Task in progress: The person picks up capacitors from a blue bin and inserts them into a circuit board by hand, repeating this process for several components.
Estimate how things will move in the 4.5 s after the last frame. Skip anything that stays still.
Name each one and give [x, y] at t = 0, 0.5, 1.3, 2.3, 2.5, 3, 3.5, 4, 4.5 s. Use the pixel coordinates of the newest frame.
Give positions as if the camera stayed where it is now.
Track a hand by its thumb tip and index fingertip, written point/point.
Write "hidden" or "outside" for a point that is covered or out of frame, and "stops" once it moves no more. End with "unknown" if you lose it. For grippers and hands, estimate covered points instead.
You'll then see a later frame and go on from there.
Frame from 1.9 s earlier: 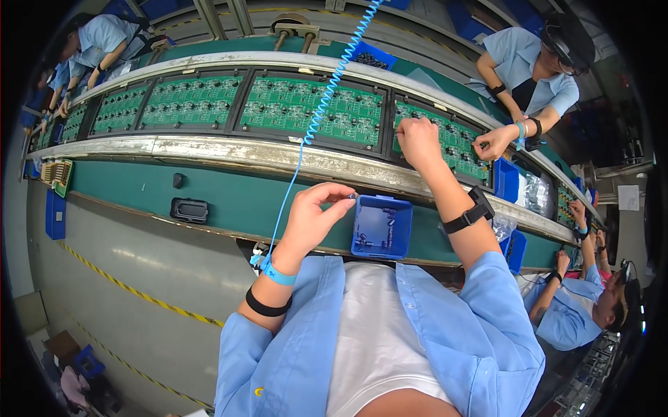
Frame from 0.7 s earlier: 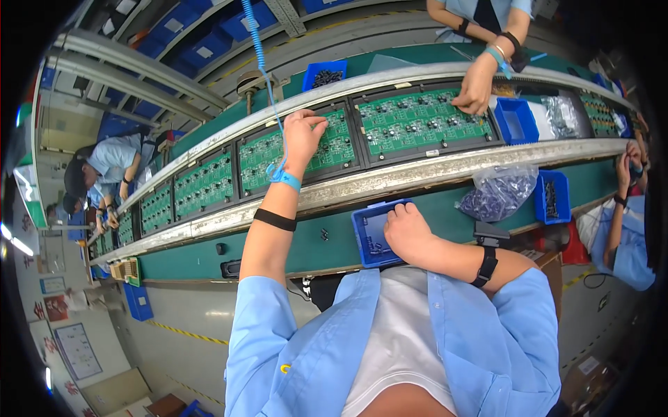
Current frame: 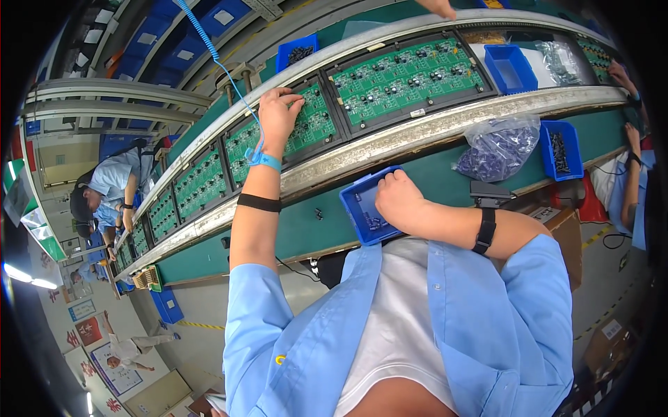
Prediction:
left hand: [290, 98]/[288, 94] [290, 98]/[288, 93] [292, 98]/[291, 93] [291, 96]/[289, 91] [290, 93]/[289, 89] [327, 115]/[319, 106] [387, 215]/[387, 212] [391, 217]/[393, 215] [392, 211]/[392, 211]
right hand: [379, 207]/[382, 202] [380, 207]/[383, 203] [373, 207]/[376, 204] [370, 200]/[371, 198] [367, 201]/[367, 198] [365, 133]/[360, 130] [324, 114]/[321, 110] [325, 110]/[325, 106] [321, 105]/[324, 103]

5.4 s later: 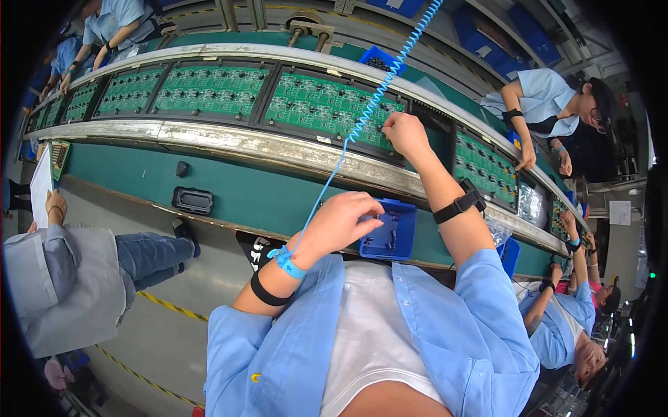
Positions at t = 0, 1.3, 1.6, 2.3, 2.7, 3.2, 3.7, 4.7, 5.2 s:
small dark capacitor: [382, 218] [308, 103] [295, 102] [289, 97] [289, 95] [285, 95] hidden hidden hidden
small dark capacitor: hidden hidden hidden hidden hidden hidden [314, 168] [365, 124] [364, 121]
left hand: [368, 228]/[369, 219] [298, 97]/[301, 90] [285, 94]/[288, 89] [282, 87]/[284, 83] [281, 84]/[284, 81] [278, 84]/[281, 80] [294, 85]/[299, 79] [349, 243]/[350, 241] [351, 241]/[351, 240]
right hand: [376, 127]/[378, 125] [323, 232]/[325, 230] [309, 232]/[311, 228] [301, 226]/[303, 224] [296, 223]/[298, 219] [282, 218]/[284, 214] [311, 168]/[309, 163] [357, 124]/[356, 120] [357, 120]/[357, 118]

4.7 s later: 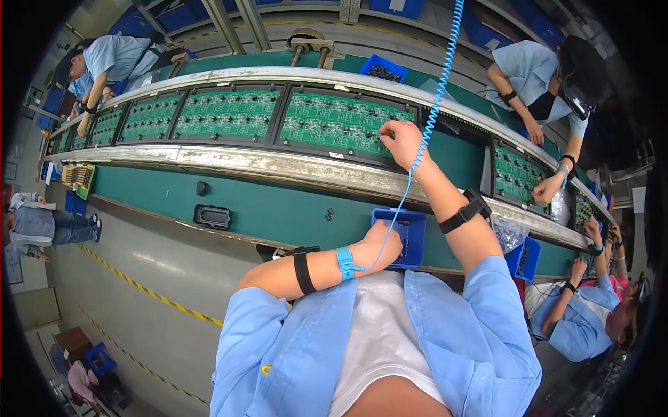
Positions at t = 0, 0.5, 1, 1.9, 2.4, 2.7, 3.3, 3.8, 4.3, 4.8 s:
small dark capacitor: hidden hidden [390, 233] [320, 128] [315, 113] [309, 114] [304, 113] [313, 113] stops
left hand: [373, 255]/[374, 253] [375, 253]/[375, 252] [375, 241]/[378, 237] [310, 126]/[312, 119] [304, 108]/[306, 101] [298, 108]/[302, 102] [294, 107]/[297, 101] [302, 108]/[303, 103] stops
right hand: [372, 136]/[372, 132] [372, 132]/[372, 130] [370, 135]/[371, 132] [356, 249]/[360, 242] [337, 254]/[336, 252] [327, 255]/[326, 253] [310, 237]/[312, 232] [318, 234]/[320, 231] [322, 227]/[325, 223] [320, 225]/[322, 221]

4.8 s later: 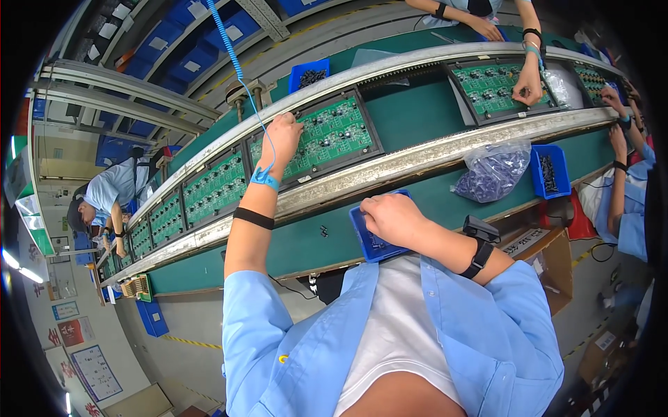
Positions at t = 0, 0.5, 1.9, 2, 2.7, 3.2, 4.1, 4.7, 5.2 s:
small dark capacitor: hidden hidden [356, 200] [358, 194] [386, 121] [373, 104] [368, 111] hidden hidden
small dark capacitor: hidden hidden hidden hidden hidden hidden [398, 182] [359, 184] [311, 126]
left hand: [290, 129]/[291, 124] [287, 130]/[289, 125] [286, 128]/[289, 124] [288, 128]/[290, 122] [430, 222]/[429, 219] [434, 210]/[435, 207] [393, 199]/[391, 193] [348, 196]/[345, 188] [302, 131]/[299, 125]
right hand: [359, 222]/[359, 217] [355, 223]/[355, 219] [353, 210]/[348, 201] [353, 204]/[346, 195] [383, 126]/[376, 121] [367, 109]/[363, 104] [363, 114]/[360, 113] [360, 121]/[357, 117] [396, 223]/[396, 217]

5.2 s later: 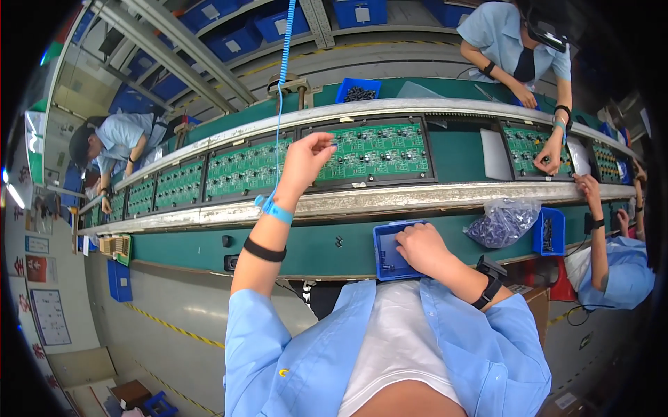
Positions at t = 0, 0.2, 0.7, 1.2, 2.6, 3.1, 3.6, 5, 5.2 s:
small dark capacitor: [334, 143] [326, 139] [314, 143] [311, 144] hidden hidden hidden hidden hidden
small dark capacitor: hidden hidden hidden hidden [394, 160] [388, 144] [380, 141] hidden hidden
small dark capacitor: hidden hidden hidden hidden hidden hidden hidden [348, 165] [336, 155]
left hand: [324, 146]/[323, 139] [315, 139]/[314, 134] [303, 140]/[302, 136] [301, 137]/[301, 133] [389, 239]/[390, 231] [419, 254]/[418, 253] [413, 256]/[415, 251] [341, 174]/[347, 167] [320, 158]/[324, 150]
right hand: [389, 255]/[390, 250] [383, 251]/[385, 246] [365, 257]/[366, 253] [361, 254]/[364, 250] [384, 160]/[377, 160] [378, 147]/[377, 144] [372, 143]/[371, 138] [402, 214]/[402, 210] [395, 253]/[397, 247]

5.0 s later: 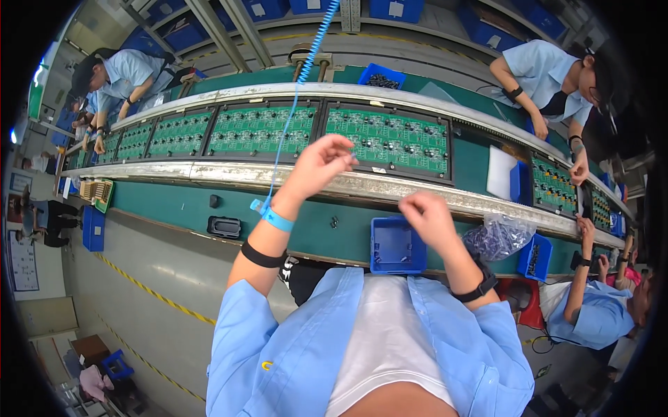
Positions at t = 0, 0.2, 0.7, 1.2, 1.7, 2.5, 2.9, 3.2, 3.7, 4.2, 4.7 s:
small dark capacitor: [352, 152] [341, 139] [326, 121] [312, 126] [303, 123] [303, 120] [303, 120] [305, 121] [325, 122] hidden hidden
small dark capacitor: hidden hidden hidden hidden hidden hidden hidden hidden [343, 200] [384, 178] [398, 145]
left hand: [343, 160]/[350, 153] [324, 139]/[330, 132] [315, 121]/[317, 114] [302, 122]/[302, 115] [293, 119]/[294, 114] [293, 114]/[295, 109] [294, 113]/[296, 108] [295, 113]/[296, 109] [315, 118]/[316, 114] [343, 137]/[343, 130] [384, 266]/[385, 262]
right hand: [394, 211]/[394, 208] [378, 247]/[380, 242] [364, 266]/[365, 265] [348, 258]/[349, 254] [336, 257]/[340, 251] [317, 249]/[317, 243] [314, 245]/[316, 239] [312, 245]/[314, 240] [333, 206]/[331, 202] [378, 179]/[374, 173] [392, 146]/[389, 139]

